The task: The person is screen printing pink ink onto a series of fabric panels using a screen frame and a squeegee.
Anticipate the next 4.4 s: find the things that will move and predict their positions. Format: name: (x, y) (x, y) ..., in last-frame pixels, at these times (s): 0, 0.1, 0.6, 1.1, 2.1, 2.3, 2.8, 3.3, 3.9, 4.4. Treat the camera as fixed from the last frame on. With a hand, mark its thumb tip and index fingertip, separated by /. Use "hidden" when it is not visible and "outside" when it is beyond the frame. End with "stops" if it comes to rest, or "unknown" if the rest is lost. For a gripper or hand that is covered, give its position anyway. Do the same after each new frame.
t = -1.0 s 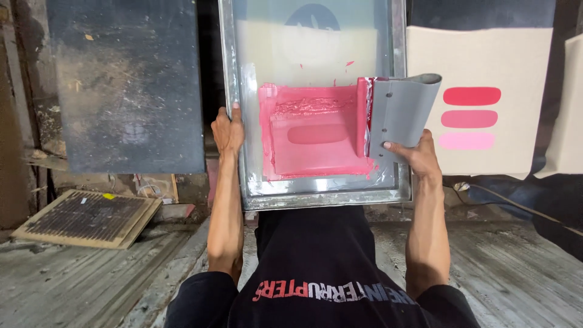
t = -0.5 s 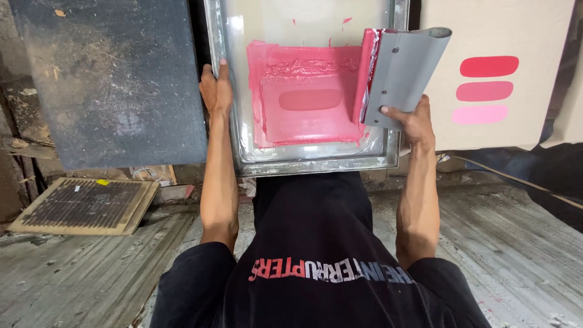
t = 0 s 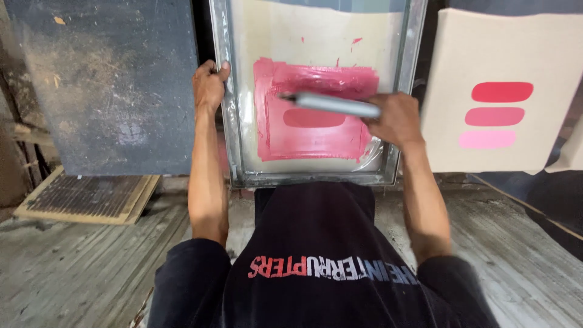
metal screen printing frame with pink ink: (315, 77) (316, 77) (316, 77) (316, 77) (316, 77) (316, 77) (316, 77) (318, 78) (233, 94) (196, 124)
aluminium squeegee with pink-inked blade: (330, 103) (319, 104) (317, 103) (319, 99) (314, 98) (313, 112) (317, 151) (401, 133) (268, 174) (202, 198)
left hand: (225, 61)/(214, 64) (228, 57)/(224, 63) (282, 124)/(285, 113) (283, 114)/(284, 105) (279, 110)/(278, 109) (273, 120)/(280, 121) (291, 151)/(290, 125) (224, 102)/(223, 101) (40, 184)/(63, 191) (5, 171)/(25, 159)
right hand: (366, 118)/(360, 105) (363, 113)/(351, 103) (353, 106)/(354, 109) (355, 108)/(357, 110) (349, 103)/(357, 105) (341, 118)/(353, 115) (342, 167)/(351, 162) (375, 157)/(393, 145) (257, 208)/(275, 181) (183, 223)/(204, 206)

